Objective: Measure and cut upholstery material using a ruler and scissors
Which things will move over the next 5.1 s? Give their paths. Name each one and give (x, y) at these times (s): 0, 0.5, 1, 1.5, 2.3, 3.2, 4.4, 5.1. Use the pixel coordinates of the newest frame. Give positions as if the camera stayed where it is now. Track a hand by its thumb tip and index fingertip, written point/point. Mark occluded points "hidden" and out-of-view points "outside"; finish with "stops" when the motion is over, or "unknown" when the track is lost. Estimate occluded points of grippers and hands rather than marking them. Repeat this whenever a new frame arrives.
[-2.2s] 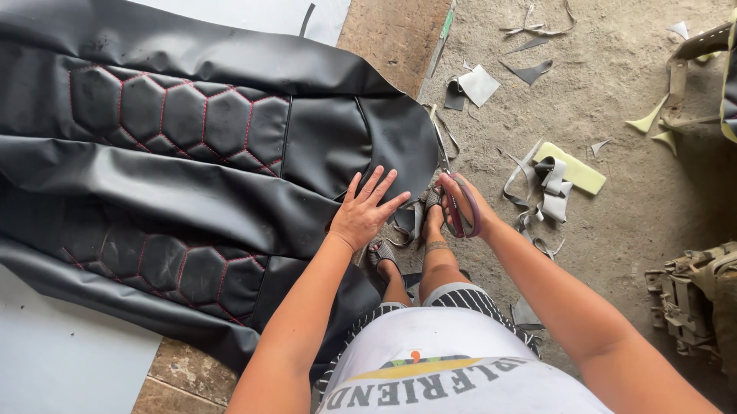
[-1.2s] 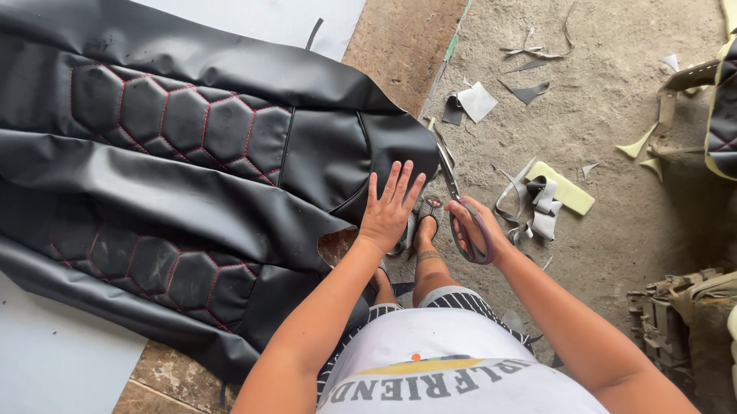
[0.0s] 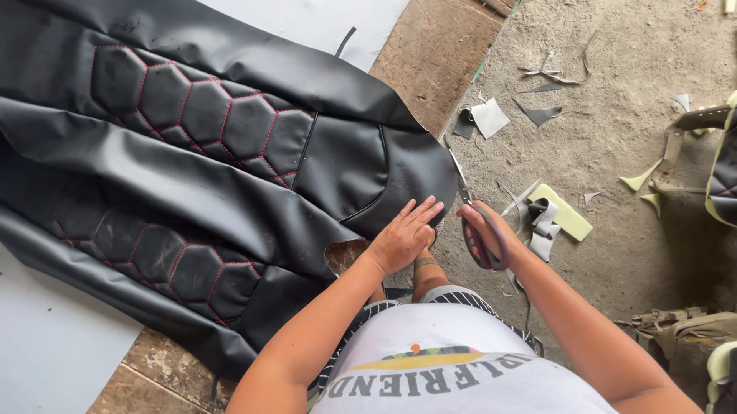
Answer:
black quilted leather seat cover with red stitching: (196, 195) (194, 194) (190, 198) (191, 196) (189, 195) (179, 190) (245, 179) (161, 211)
large scissors with maroon handles: (473, 213) (474, 202) (477, 196) (475, 195) (477, 200) (463, 223) (454, 264) (451, 271)
left hand: (434, 229)/(427, 233) (432, 233)/(426, 235) (432, 234)/(425, 235) (431, 239)/(425, 238) (446, 209)/(455, 198) (429, 220)/(428, 218) (403, 231)/(406, 231) (407, 233)/(408, 235)
right hand: (462, 206)/(459, 218) (458, 198)/(466, 213) (463, 197)/(472, 206) (458, 195)/(466, 200) (438, 214)/(463, 189) (426, 221)/(460, 203) (433, 282)/(457, 253) (431, 285)/(448, 257)

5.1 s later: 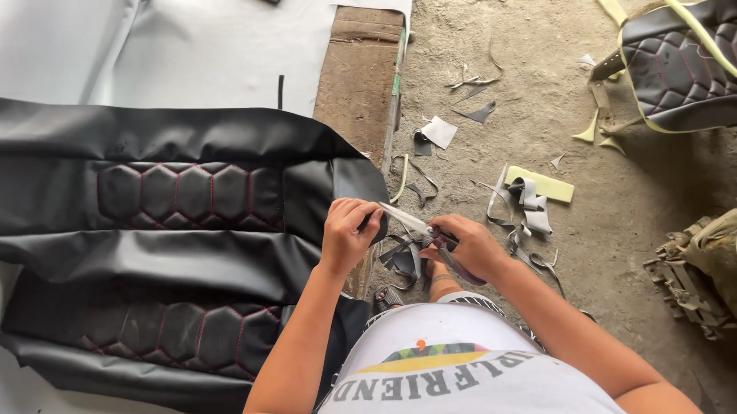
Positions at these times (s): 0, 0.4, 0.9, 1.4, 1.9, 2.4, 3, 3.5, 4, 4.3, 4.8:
black quilted leather seat cover with red stitching: (173, 259) (208, 247) (183, 228) (261, 185) (213, 163) (215, 167) (215, 162) (201, 172) (198, 175) (204, 172) (213, 171)
large scissors with maroon handles: (435, 236) (432, 240) (475, 222) (499, 190) (445, 186) (437, 180) (465, 171) (471, 167) (472, 181) (487, 166) (486, 191)
left hand: (379, 208)/(380, 210) (379, 212)/(379, 212) (243, 129)/(248, 143) outside (400, 167)/(408, 163) (410, 168)/(414, 164) (441, 180)/(439, 169) (426, 176)/(428, 174) (427, 173)/(425, 171) (414, 157)/(415, 155) (427, 196)/(425, 183)
right hand: (424, 254)/(428, 225) (418, 256)/(426, 230) (452, 219)/(462, 206) (474, 180)/(486, 170) (429, 187)/(431, 190) (419, 192)/(420, 179) (444, 189)/(445, 168) (448, 181)/(450, 163) (465, 201)/(463, 175) (469, 177)/(472, 162) (475, 181)/(469, 192)

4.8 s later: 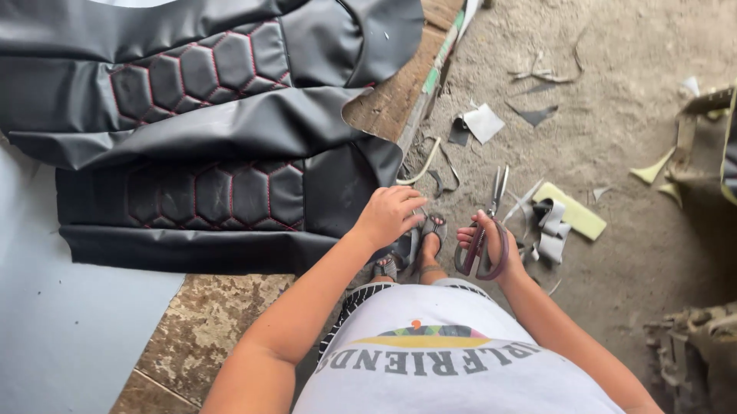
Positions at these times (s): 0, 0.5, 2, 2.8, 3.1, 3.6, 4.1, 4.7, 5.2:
large scissors with maroon handles: (488, 224) (431, 287) (412, 291) (426, 284) (431, 279) (438, 258) (436, 254) (446, 256) (489, 331)
left hand: (422, 215)/(425, 201) (390, 253)/(405, 233) (386, 254)/(405, 245) (387, 255)/(405, 247) (387, 255)/(405, 247) (388, 255)/(405, 247) (387, 253)/(405, 246) (389, 255)/(406, 245) (223, 248)/(194, 239)
right hand: (480, 212)/(472, 218) (431, 262)/(419, 269) (423, 260)/(411, 270) (432, 248)/(425, 259) (437, 245)/(431, 257) (439, 230)/(439, 244) (437, 229)/(437, 242) (446, 228)/(446, 243) (476, 321)/(500, 331)

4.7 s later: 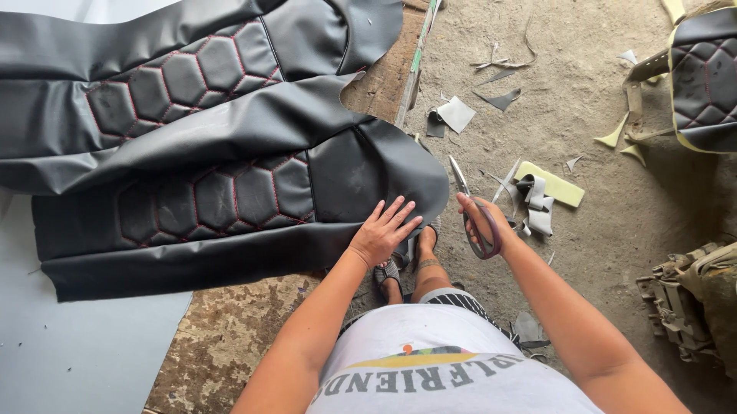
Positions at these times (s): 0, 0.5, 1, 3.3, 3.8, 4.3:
large scissors with maroon handles: (473, 209) (511, 296) hidden outside hidden hidden
left hand: (407, 231)/(422, 217) (234, 251)/(202, 246) (255, 220)/(217, 214) unknown
right hand: (459, 194)/(459, 211) (493, 293)/(516, 300) (515, 282)/(505, 284) unknown

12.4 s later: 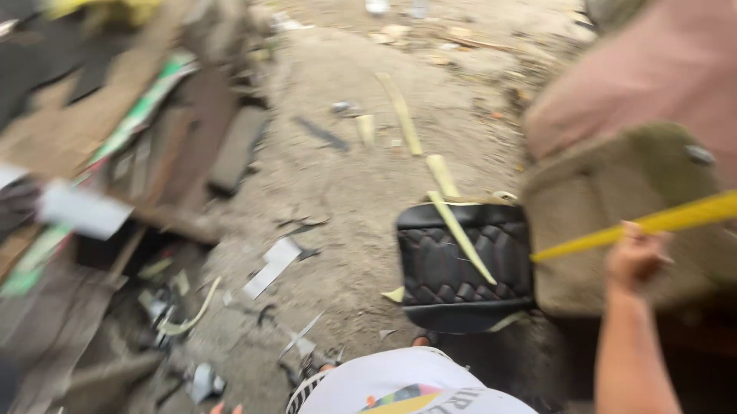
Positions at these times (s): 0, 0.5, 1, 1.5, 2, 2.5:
large scissors with maroon handles: hidden (14, 187) (14, 187) (14, 187) outside outside
long yellow ruler: (645, 225) (393, 183) (146, 142) outside stops

